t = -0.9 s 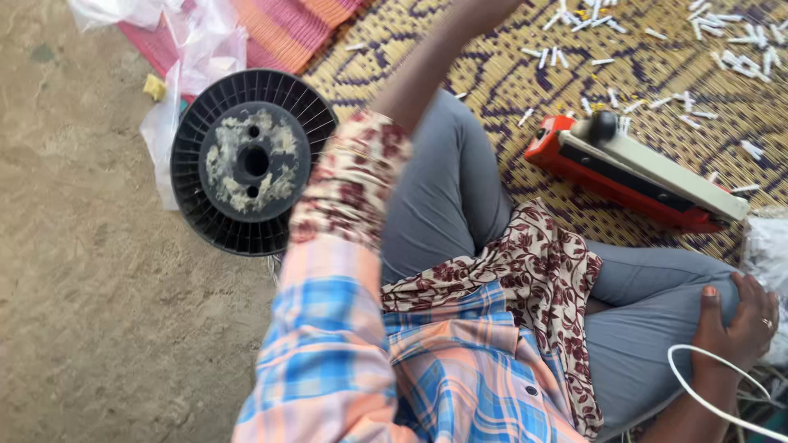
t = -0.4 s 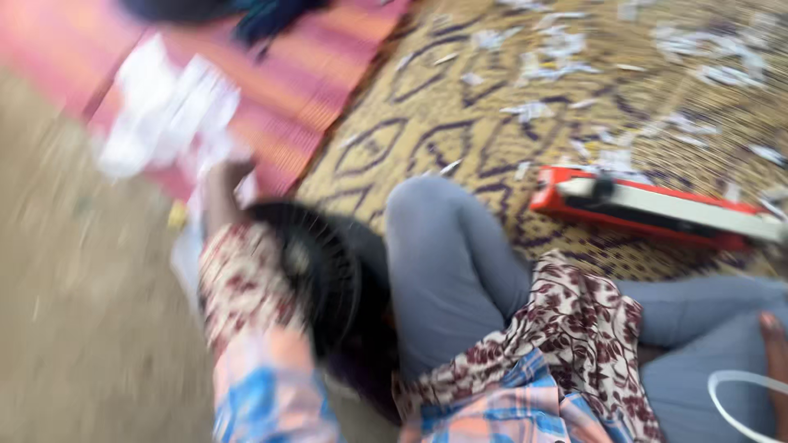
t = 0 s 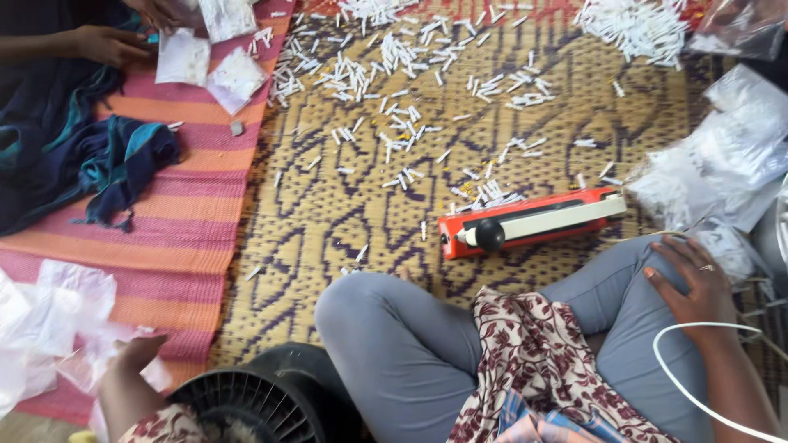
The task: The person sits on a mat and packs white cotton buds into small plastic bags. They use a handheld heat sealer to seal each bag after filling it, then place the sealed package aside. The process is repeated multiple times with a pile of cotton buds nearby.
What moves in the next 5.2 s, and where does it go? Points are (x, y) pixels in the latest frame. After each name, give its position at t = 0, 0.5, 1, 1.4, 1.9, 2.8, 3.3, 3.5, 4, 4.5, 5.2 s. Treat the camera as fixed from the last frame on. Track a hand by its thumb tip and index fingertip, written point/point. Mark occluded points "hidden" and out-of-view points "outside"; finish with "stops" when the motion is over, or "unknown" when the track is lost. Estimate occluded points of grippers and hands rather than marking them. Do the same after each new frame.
clear pinkish plastic bag: (111, 359) (124, 360) (121, 329) (93, 345) (233, 198) (315, 239) (313, 288) (415, 260) (591, 347) (437, 277) (446, 288)
small printed plastic bag: hidden hidden hidden hidden hidden (291, 239) (302, 251) stops
left hand: (184, 331)/(157, 330) (169, 318)/(143, 329) (165, 293)/(149, 300) (119, 295)/(109, 296) (190, 201)/(163, 176) (247, 228)/(218, 238) (267, 267)/(241, 281) (363, 238)/(342, 243) (492, 379)/(496, 357) (372, 267)/(375, 258) (379, 268)/(382, 263)
right hand: (649, 276)/(657, 249) (632, 255)/(639, 230) (634, 263)/(643, 237) (631, 268)/(639, 243) (625, 266)/(632, 246) (699, 241)/(706, 220) unknown

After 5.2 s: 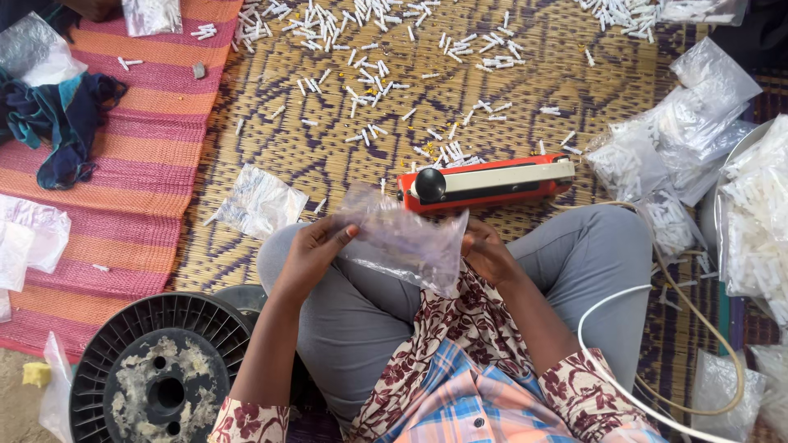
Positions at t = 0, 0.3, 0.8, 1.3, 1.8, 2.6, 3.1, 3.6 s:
clear pinkish plastic bag: (404, 241) (396, 228) (362, 173) (346, 167) (337, 186) (328, 184) (353, 171) (371, 175)
red and cream heat sealer: (486, 182) (486, 182) (502, 180) (494, 180) (493, 191) (481, 185) (497, 168) (497, 168)
left hand: (353, 229)/(358, 226) (351, 220)/(358, 221) (306, 199)/(315, 194) (290, 190)/(298, 184) (303, 188)/(306, 196) (303, 180)/(305, 197) (381, 200)/(371, 205) (370, 191)/(362, 195)
right hand: (472, 240)/(453, 227) (457, 236)/(450, 228) (469, 216)/(475, 190) (480, 198)/(467, 164) (464, 225)/(466, 183) (454, 228)/(456, 192) (430, 217)/(423, 174) (446, 185)/(449, 178)

